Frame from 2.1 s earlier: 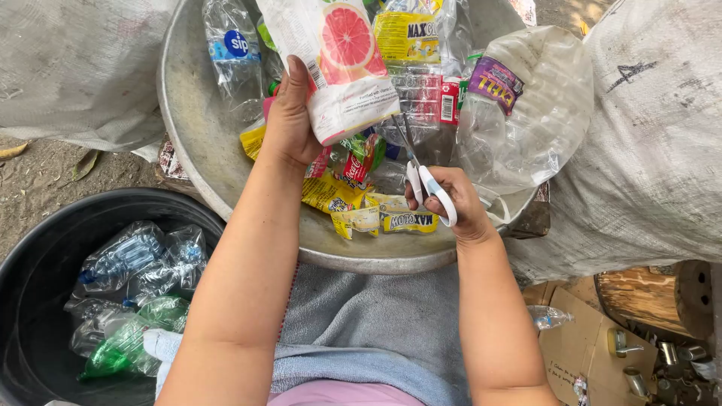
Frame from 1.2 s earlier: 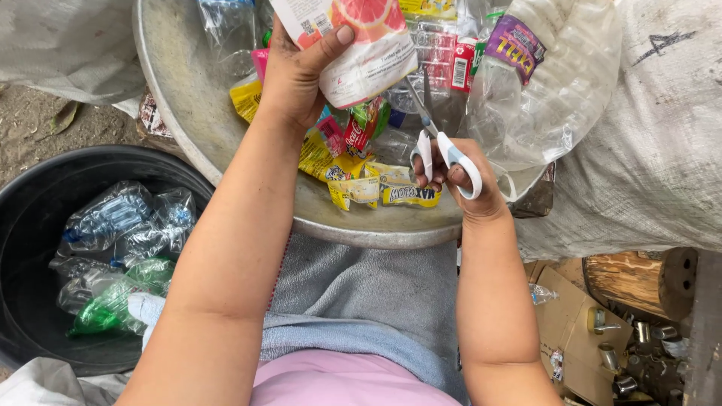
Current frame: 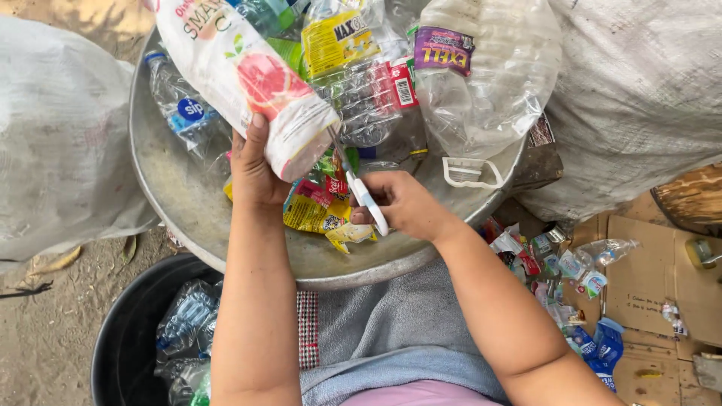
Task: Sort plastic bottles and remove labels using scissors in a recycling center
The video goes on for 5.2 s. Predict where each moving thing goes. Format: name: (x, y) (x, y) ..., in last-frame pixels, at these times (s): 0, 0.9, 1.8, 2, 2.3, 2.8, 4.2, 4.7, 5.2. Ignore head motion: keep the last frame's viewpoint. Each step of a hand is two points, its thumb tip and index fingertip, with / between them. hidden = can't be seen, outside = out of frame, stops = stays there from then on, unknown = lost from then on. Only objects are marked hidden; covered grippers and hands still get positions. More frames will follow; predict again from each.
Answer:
plastic bottle with white grapefruit label: (243, 73) (232, 73) (251, 76) (264, 79) (284, 86) (295, 112) (306, 105) (283, 98) (292, 109)
white and blue scissors: (354, 183) (383, 186) (480, 95) (486, 100) stops
left hand: (263, 113)/(252, 99) (267, 130)/(244, 115) (269, 127)/(263, 106) (278, 133)/(277, 109) (289, 136)/(276, 107) (303, 141)/(286, 118) (323, 158)/(300, 102) (284, 152)/(301, 107) (303, 150)/(301, 122)
right hand: (349, 222)/(356, 212) (389, 204)/(399, 215) (494, 111)/(497, 104) (363, 144)/(387, 104) (345, 161)/(350, 147) (360, 155)/(362, 150) (357, 173)/(355, 168) (368, 173)/(375, 118) (349, 166)/(356, 163)

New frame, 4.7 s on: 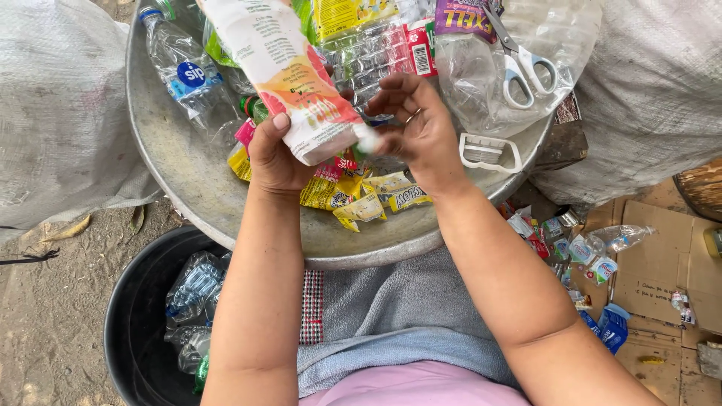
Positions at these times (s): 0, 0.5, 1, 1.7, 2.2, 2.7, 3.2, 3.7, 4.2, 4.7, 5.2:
plastic bottle with white grapefruit label: (280, 62) (291, 75) (311, 97) (305, 94) (305, 96) (309, 100) (317, 97) (322, 99) (322, 97) (293, 89) (312, 76)
left hand: (285, 124)/(303, 72) (306, 121)/(304, 90) (310, 128)/(318, 92) (293, 117)/(295, 86) (308, 109)/(305, 87) (296, 118)/(308, 92) (301, 109)/(289, 62) (330, 138)/(314, 71) (324, 146)/(320, 77) (293, 139)/(324, 74) (289, 93)/(291, 69)
right hand: (372, 146)/(382, 83) (353, 138)/(360, 134) (388, 113)/(379, 111) (344, 148)/(366, 108) (363, 122)/(369, 117) (412, 91)/(393, 91) (381, 141)/(379, 110) (359, 148)/(365, 142) (369, 141)/(372, 130) (413, 99)/(400, 88) (373, 123)/(374, 104)

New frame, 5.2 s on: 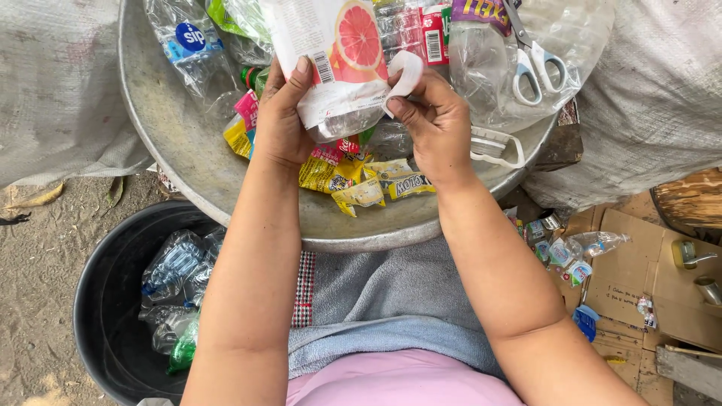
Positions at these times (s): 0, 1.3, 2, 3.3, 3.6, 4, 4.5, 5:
plastic bottle with white grapefruit label: (329, 51) (346, 47) (338, 60) (324, 51) (334, 55) (348, 65) (329, 62) (309, 45)
left hand: (302, 66)/(304, 42) (320, 80)/(307, 32) (351, 117)/(322, 42) (346, 115)/(316, 45) (356, 124)/(324, 44) (364, 136)/(341, 53) (332, 128)/(351, 75) (291, 109)/(318, 54)
right hand: (389, 106)/(393, 86) (397, 109)/(405, 93) (379, 128)/(385, 118) (363, 158)/(374, 108) (362, 149)/(371, 121) (378, 132)/(384, 131) (451, 86)/(435, 102) (386, 140)/(395, 71)

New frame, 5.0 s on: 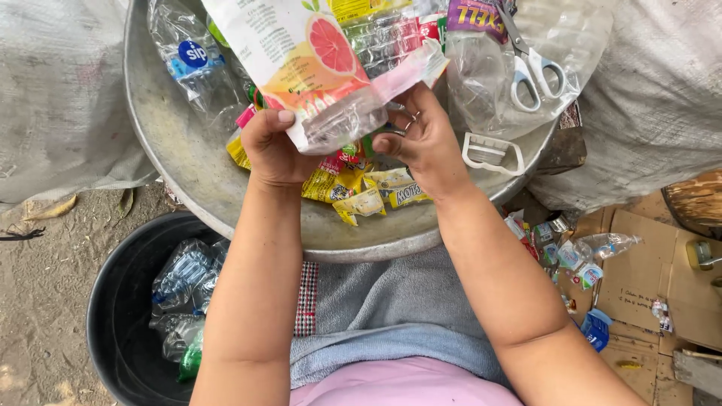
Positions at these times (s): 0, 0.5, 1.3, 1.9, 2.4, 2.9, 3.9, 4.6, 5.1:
plastic bottle with white grapefruit label: (299, 59) (315, 58) (328, 64) (341, 70) (349, 82) (342, 74) (324, 72) (349, 58) (325, 64)
left hand: (285, 121)/(310, 67) (311, 100)/(295, 59) (286, 87)/(319, 60) (332, 96)/(309, 53) (343, 145)/(344, 78) (322, 130)/(346, 96) (298, 127)/(345, 72) (333, 111)/(339, 83) (363, 131)/(297, 57)
right hand: (377, 148)/(385, 80) (375, 128)/(384, 99) (386, 136)/(387, 110) (396, 122)/(395, 111) (414, 107)/(409, 109) (419, 100)/(417, 99) (432, 94)/(421, 90) (414, 113)/(422, 76) (363, 140)/(379, 135)

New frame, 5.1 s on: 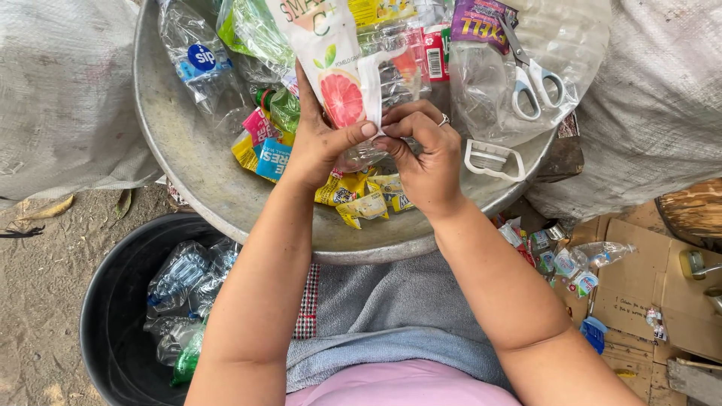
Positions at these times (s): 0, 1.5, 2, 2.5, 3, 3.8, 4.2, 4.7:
plastic bottle with white grapefruit label: (333, 65) (357, 66) (367, 66) (366, 67) (331, 69) (317, 67) (342, 67) (339, 51)
left hand: (368, 132)/(304, 58) (377, 124)/(322, 65) (386, 126)/(331, 64) (379, 127)/(338, 54) (363, 123)/(327, 70) (308, 105)/(331, 81) (327, 130)/(333, 108) (325, 117)/(328, 83)
right hand: (370, 140)/(385, 136) (395, 124)/(405, 120) (417, 109)/(419, 107) (433, 100)/(428, 98) (366, 139)/(366, 134) (363, 143)/(382, 103) (419, 99)/(415, 110) (410, 113)/(417, 109)

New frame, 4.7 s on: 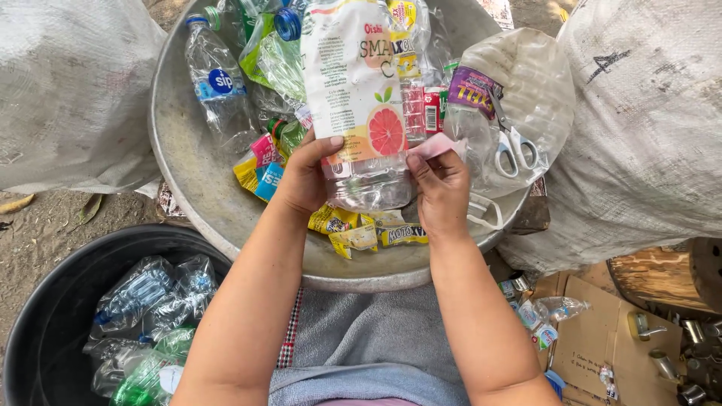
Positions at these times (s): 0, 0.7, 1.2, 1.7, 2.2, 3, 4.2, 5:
plastic bottle with white grapefruit label: (359, 96) (383, 108) (341, 90) (328, 74) (330, 90) (322, 90) (332, 76) (340, 106)
left hand: (339, 148)/(343, 120) (382, 192)/(355, 112) (335, 148)/(340, 114) (323, 126)/(349, 117) (330, 136)/(353, 138) (324, 144)/(337, 114) (355, 138)/(319, 87) (344, 141)/(330, 94)
right hand: (412, 156)/(418, 154) (424, 158)/(419, 160) (392, 159)/(404, 142) (379, 163)/(388, 162) (390, 175)/(403, 177) (381, 169)/(380, 164) (505, 310)/(502, 293) (393, 191)/(410, 172)

